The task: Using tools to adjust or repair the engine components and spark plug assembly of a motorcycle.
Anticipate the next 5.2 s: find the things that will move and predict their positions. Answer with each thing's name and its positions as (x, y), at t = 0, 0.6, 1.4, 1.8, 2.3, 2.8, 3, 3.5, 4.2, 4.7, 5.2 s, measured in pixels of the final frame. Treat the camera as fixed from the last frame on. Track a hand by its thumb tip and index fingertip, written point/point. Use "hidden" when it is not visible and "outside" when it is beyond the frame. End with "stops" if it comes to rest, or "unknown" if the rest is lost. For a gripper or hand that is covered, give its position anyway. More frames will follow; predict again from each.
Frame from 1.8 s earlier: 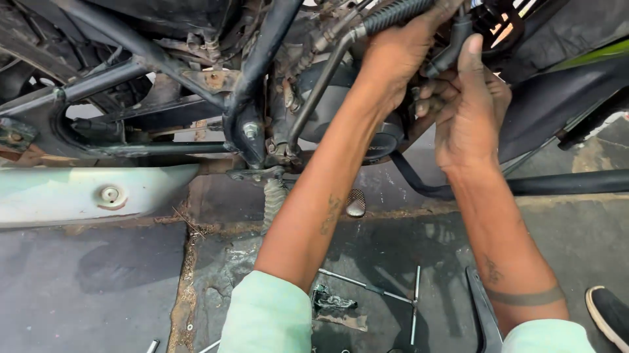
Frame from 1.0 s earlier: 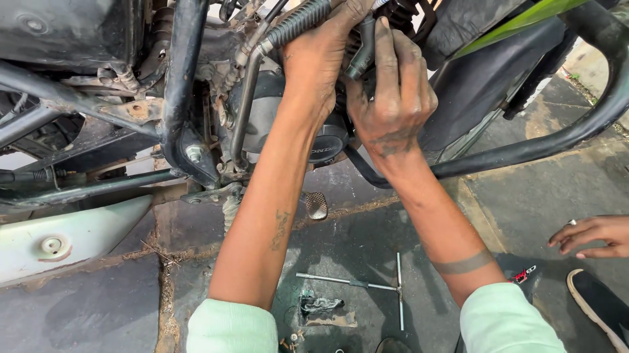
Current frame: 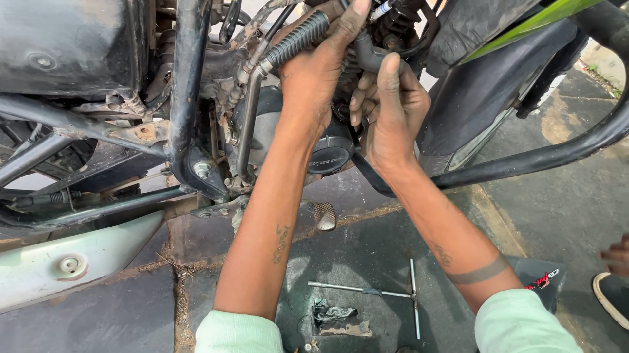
black spark plug cap: (368, 57) (371, 58) (369, 59) (362, 57) (364, 64) (364, 63) (367, 55) (355, 51) (399, 5) outside hidden
left hand: (362, 10)/(360, 26) (363, 13)/(361, 16) (357, 20)/(356, 27) (359, 15)/(349, 31) (363, 17)/(357, 31) (357, 17)/(354, 28) (362, 16)/(360, 39) (345, 25)/(347, 20) (315, 37)/(312, 10) (300, 45)/(293, 1) (286, 41)/(287, 3)
right hand: (390, 63)/(364, 71) (403, 57)/(358, 72) (355, 72)/(389, 65) (355, 76)/(379, 61) (369, 69)/(366, 60) (351, 82)/(360, 61) (382, 61)/(351, 75) (357, 64)/(365, 49) (395, 17)/outside (400, 3)/outside outside

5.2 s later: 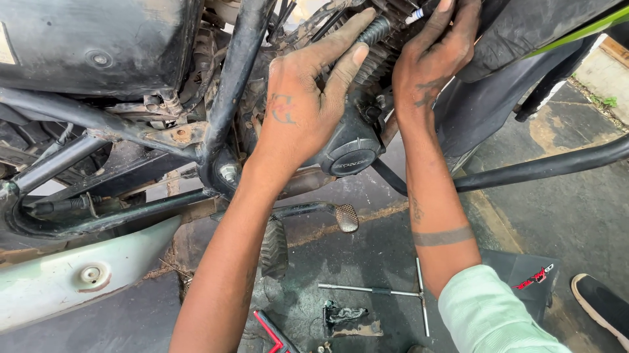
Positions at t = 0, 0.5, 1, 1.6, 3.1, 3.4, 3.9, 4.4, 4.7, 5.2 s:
red-handled T socket wrench: (274, 348) (274, 348) (274, 348) (274, 348) (274, 348) (274, 348) (274, 348) outside outside outside
left hand: (363, 53)/(366, 14) (359, 51)/(366, 13) (364, 49)/(362, 18) (363, 44)/(350, 20) (322, 165)/(314, 163) (300, 255)/(293, 250) outside (276, 352)/(276, 346) outside outside
right hand: (446, 3)/outside (430, 12)/outside (390, 52)/(431, 10) (388, 57)/(418, 20) (370, 264)/(357, 256) (379, 299)/(375, 288) (340, 347)/(323, 343) outside outside outside

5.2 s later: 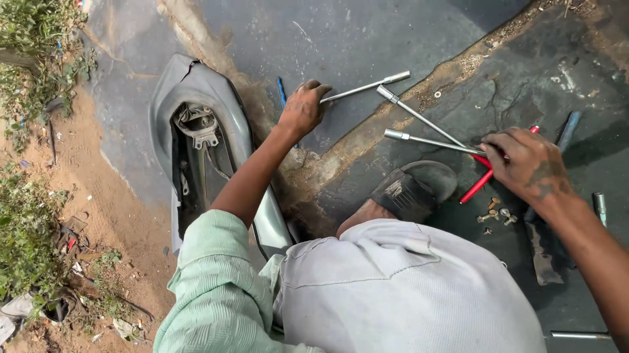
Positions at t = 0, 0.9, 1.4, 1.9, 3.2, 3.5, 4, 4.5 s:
blue-handled T socket wrench: (336, 97) (325, 99) outside hidden hidden hidden hidden hidden
red-handled T socket wrench: (466, 149) (448, 144) outside outside stops
left hand: (327, 102)/(333, 88) (342, 93)/(343, 86) outside unknown
right hand: (487, 146)/(490, 139) (447, 146)/(451, 139) outside outside unknown

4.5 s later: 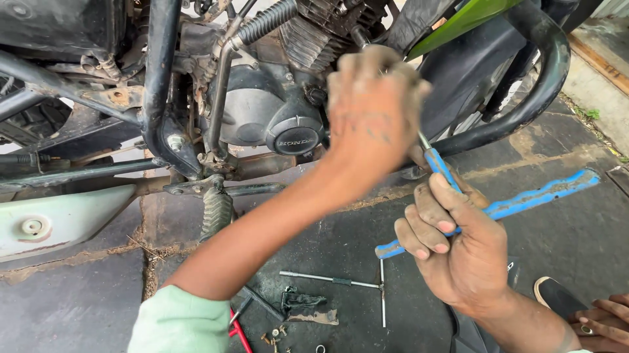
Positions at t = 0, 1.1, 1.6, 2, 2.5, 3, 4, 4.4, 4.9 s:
blue-handled T socket wrench: (423, 140) (415, 132) (407, 132) (405, 134) (403, 138) (418, 137) (414, 138) stops
left hand: (430, 87)/(418, 77) (432, 159)/(424, 148) (507, 185)/(480, 181) (561, 191)/(516, 197) (575, 193)/(517, 208) (453, 266)/(476, 150) (443, 226)/(471, 167) (447, 221)/(475, 160) (446, 226)/(476, 171)
right hand: (442, 181)/(411, 162) (442, 190)/(414, 163) (436, 208)/(417, 201) (432, 203)/(414, 193) (421, 209)/(406, 204) (433, 182)/(435, 134) outside/(538, 206) (581, 165)/(534, 204) (525, 163)/(540, 200)

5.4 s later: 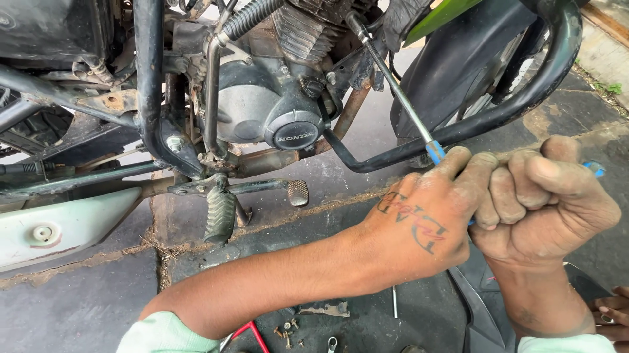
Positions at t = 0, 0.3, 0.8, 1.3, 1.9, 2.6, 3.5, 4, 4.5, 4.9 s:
blue-handled T socket wrench: (422, 128) (424, 129) (423, 130) (422, 134) (411, 130) (429, 129) (420, 132) (420, 137) (424, 140) (440, 120)
left hand: (461, 219)/(490, 158) (461, 220)/(495, 160) (463, 220)/(484, 165) (463, 225)/(481, 169) (457, 221)/(479, 158) (466, 222)/(496, 134) (447, 223)/(470, 193) (467, 230)/(486, 195) (462, 220)/(491, 170) (508, 219)/(504, 136)
right hand: (536, 163)/(560, 198) (528, 165)/(562, 194) (515, 164)/(562, 191) (506, 175)/(555, 196) (539, 143)/(547, 193) (623, 138)/(570, 192) (618, 140)/(590, 153) (625, 119)/(578, 143) outside/(604, 177) outside

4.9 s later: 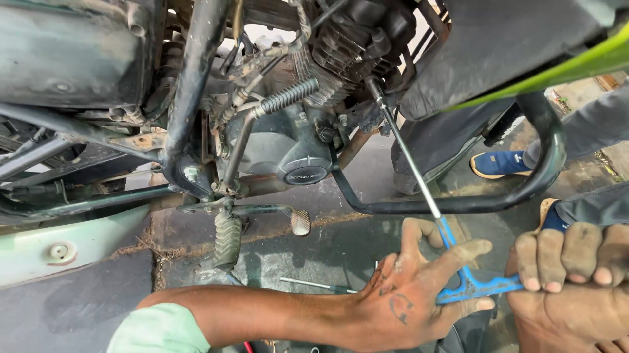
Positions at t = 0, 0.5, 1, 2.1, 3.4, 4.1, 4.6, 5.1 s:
blue-handled T socket wrench: (432, 206) (428, 200) (454, 207) (442, 211) (446, 216) (436, 211) (438, 212) (442, 218)
left hand: (478, 311)/(480, 243) (483, 310)/(484, 271) (504, 328)/(502, 288) (468, 301)/(485, 288) (470, 311)/(489, 289) (471, 294)/(478, 278) (454, 300)/(482, 284) (413, 121)/(382, 107)
right hand: outside/(603, 280) (625, 210)/(598, 259) outside outside/(615, 248) outside outside/(575, 254) (621, 270)/(559, 226) (495, 255)/(453, 240)

